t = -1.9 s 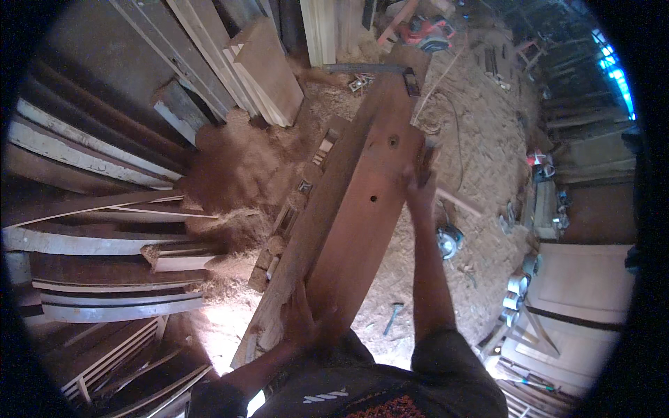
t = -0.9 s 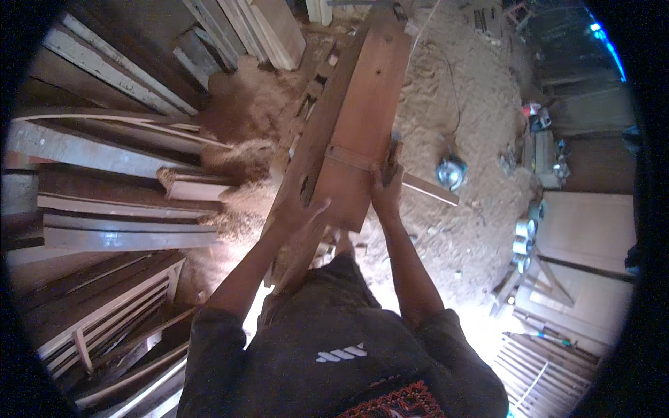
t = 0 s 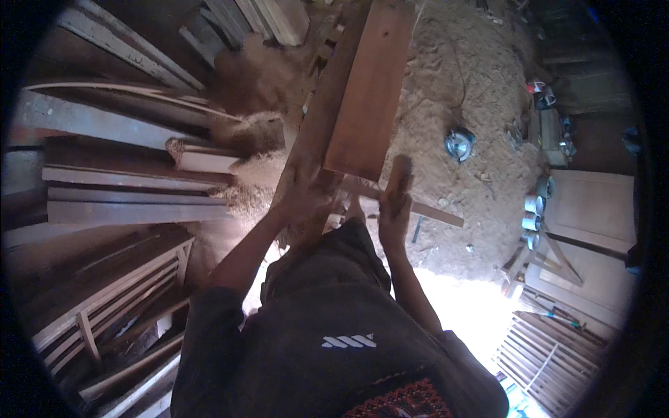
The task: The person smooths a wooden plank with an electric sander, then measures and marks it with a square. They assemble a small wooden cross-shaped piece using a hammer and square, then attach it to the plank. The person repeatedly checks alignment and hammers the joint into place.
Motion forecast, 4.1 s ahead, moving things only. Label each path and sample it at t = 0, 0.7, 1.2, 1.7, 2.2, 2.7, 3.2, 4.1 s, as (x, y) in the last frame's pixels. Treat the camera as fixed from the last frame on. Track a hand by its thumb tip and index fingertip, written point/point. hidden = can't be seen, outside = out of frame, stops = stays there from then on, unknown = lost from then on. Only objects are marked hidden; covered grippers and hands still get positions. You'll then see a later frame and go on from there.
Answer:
wooden plank with two knots: (372, 89) (377, 79) (380, 67) (376, 67) (376, 64) (374, 65) (368, 58) (369, 51)
cross-shaped wooden marking gauge: (397, 199) (403, 128) (422, 53) (413, 40) (419, 22) (419, 32) (430, 66) hidden
left hand: (330, 197)/(317, 166) (337, 154)/(313, 134) (369, 137)/(331, 117) (381, 110)/(344, 73) (398, 95)/(361, 58) (399, 96)/(361, 59) (380, 100)/(352, 53) (379, 103)/(348, 50)
right hand: (380, 190)/(395, 182) (385, 119)/(401, 112) (404, 44)/(419, 43) (399, 35)/(412, 39) (402, 12)/(415, 10) (404, 21)/(416, 17) (429, 61)/(427, 67) (361, 59)/(359, 66)

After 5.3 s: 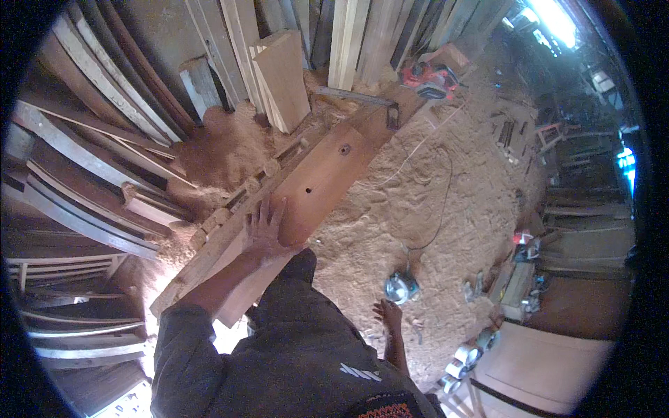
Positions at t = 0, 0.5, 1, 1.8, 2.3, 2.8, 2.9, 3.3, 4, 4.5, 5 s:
metal try square: (366, 99) (366, 99) (362, 99) (349, 70) (339, 193) (333, 228) (332, 228) (331, 229) (332, 231) (332, 231) (365, 205)
left hand: (300, 250)/(282, 199) (303, 256)/(280, 207) (292, 231)/(248, 210) (355, 239)/(340, 255) (335, 259)/(334, 245) (344, 284)/(346, 274) (344, 285)/(346, 274) (345, 284)/(348, 274) (339, 281)/(344, 272) (339, 282)/(343, 272) (322, 256)/(323, 245)
right hand: (382, 298)/(381, 299) (396, 203)/(395, 202) (381, 115)/(385, 104) (358, 81)/(353, 77) (312, 162)/(303, 160) (283, 183)/(278, 186) (282, 185)/(278, 187) (283, 186)/(279, 187) (281, 185)/(277, 186) (281, 185)/(276, 186) (359, 186)/(337, 178)

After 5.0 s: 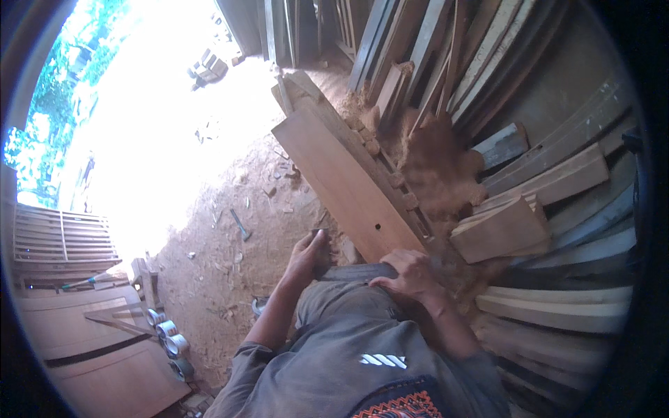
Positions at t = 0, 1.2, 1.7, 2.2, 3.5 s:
metal try square: (350, 274) hidden (427, 307) (438, 343) hidden
left hand: (317, 231)/(328, 237) (351, 234)/(351, 236) (343, 225)/(342, 219) (347, 224)/(342, 215) (322, 342)/(311, 338)
right hand: (374, 281)/(387, 261) (408, 270)/(426, 266) (418, 332)/(430, 331) (424, 369)/(435, 370) (475, 382)/(469, 379)

